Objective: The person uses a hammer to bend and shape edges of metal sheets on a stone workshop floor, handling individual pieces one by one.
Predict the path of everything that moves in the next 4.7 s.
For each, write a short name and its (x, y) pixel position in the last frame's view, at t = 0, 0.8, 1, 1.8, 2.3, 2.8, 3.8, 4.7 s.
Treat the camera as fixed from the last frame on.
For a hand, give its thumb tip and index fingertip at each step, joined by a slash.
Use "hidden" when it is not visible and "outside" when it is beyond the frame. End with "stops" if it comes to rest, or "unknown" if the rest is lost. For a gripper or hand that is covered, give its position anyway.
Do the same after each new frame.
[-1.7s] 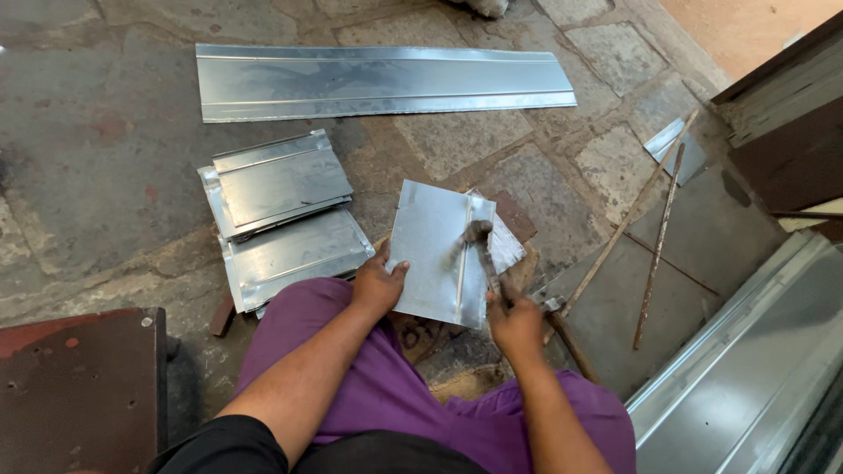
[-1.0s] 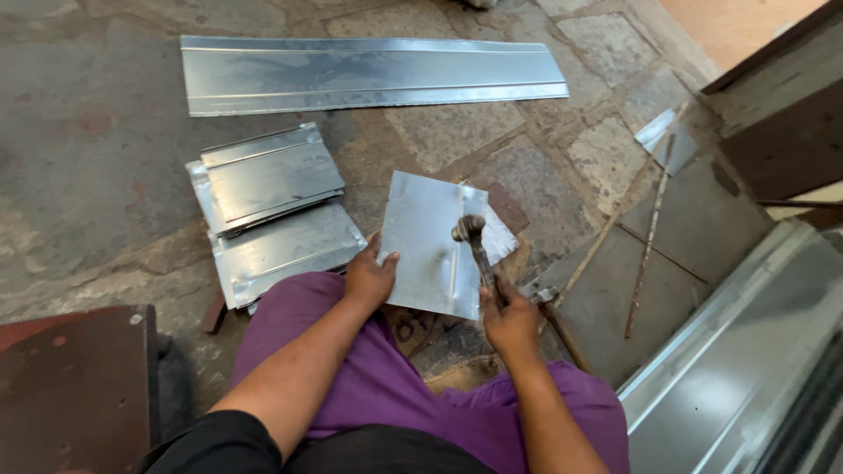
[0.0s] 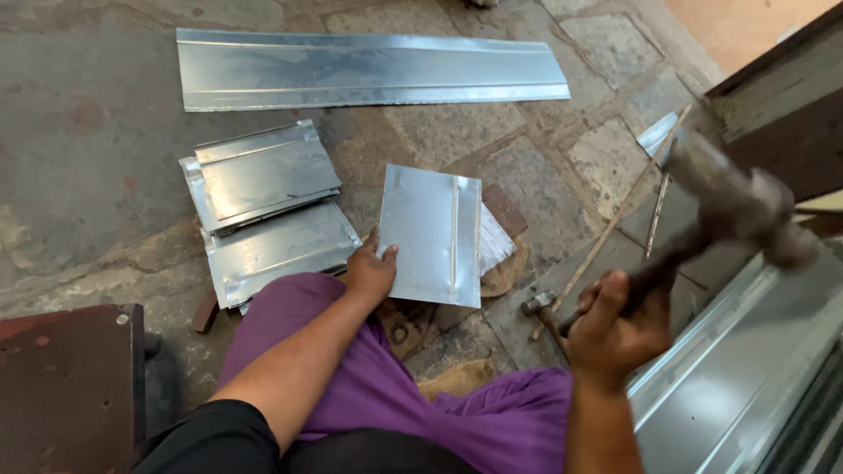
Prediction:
small rectangular metal sheet: (429, 236) (435, 232) (435, 228) (433, 223) (431, 224) (428, 225) (421, 248) (433, 259)
ball-peen hammer with dark handle: (678, 253) (548, 268) (503, 254) (572, 245) (491, 287) (520, 323) (516, 334) (735, 257)
left hand: (394, 244)/(375, 224) (398, 243)/(379, 224) (398, 238)/(379, 219) (395, 232)/(379, 214) (395, 229)/(386, 216) (398, 231)/(388, 224) (390, 268)/(372, 267) (404, 277)/(382, 238)
right hand: (609, 283)/(620, 264) (522, 291)/(535, 277) (500, 288)/(523, 262) (550, 302)/(563, 277) (487, 326)/(501, 306) (518, 312)/(513, 325) (516, 319)/(511, 336) (636, 268)/(642, 264)

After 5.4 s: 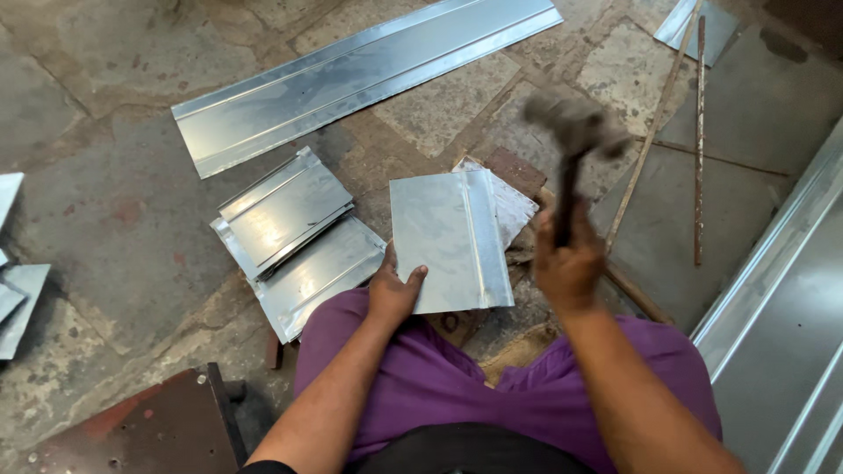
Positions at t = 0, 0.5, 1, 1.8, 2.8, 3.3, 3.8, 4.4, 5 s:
small rectangular metal sheet: (448, 241) (448, 236) (444, 237) (443, 233) (440, 228) (439, 224) (439, 221) (436, 217) (434, 217)
ball-peen hammer with dark handle: (569, 174) (608, 126) (562, 152) (689, 145) (514, 226) (536, 229) (690, 179) (637, 175) (585, 207)
left hand: (425, 267)/(390, 236) (422, 262)/(395, 252) (418, 261)/(393, 251) (417, 258)/(392, 253) (413, 253)/(389, 248) (412, 249)/(389, 245) (413, 245)/(389, 242) (409, 243)/(385, 242) (405, 241)/(383, 241)
right hand: (541, 222)/(554, 198) (581, 200)/(606, 166) (560, 213)/(586, 183) (613, 205)/(622, 190) (518, 253)/(534, 222) (528, 257)/(534, 229) (622, 232)/(638, 204) (597, 242)/(606, 220) (572, 267)/(584, 238)

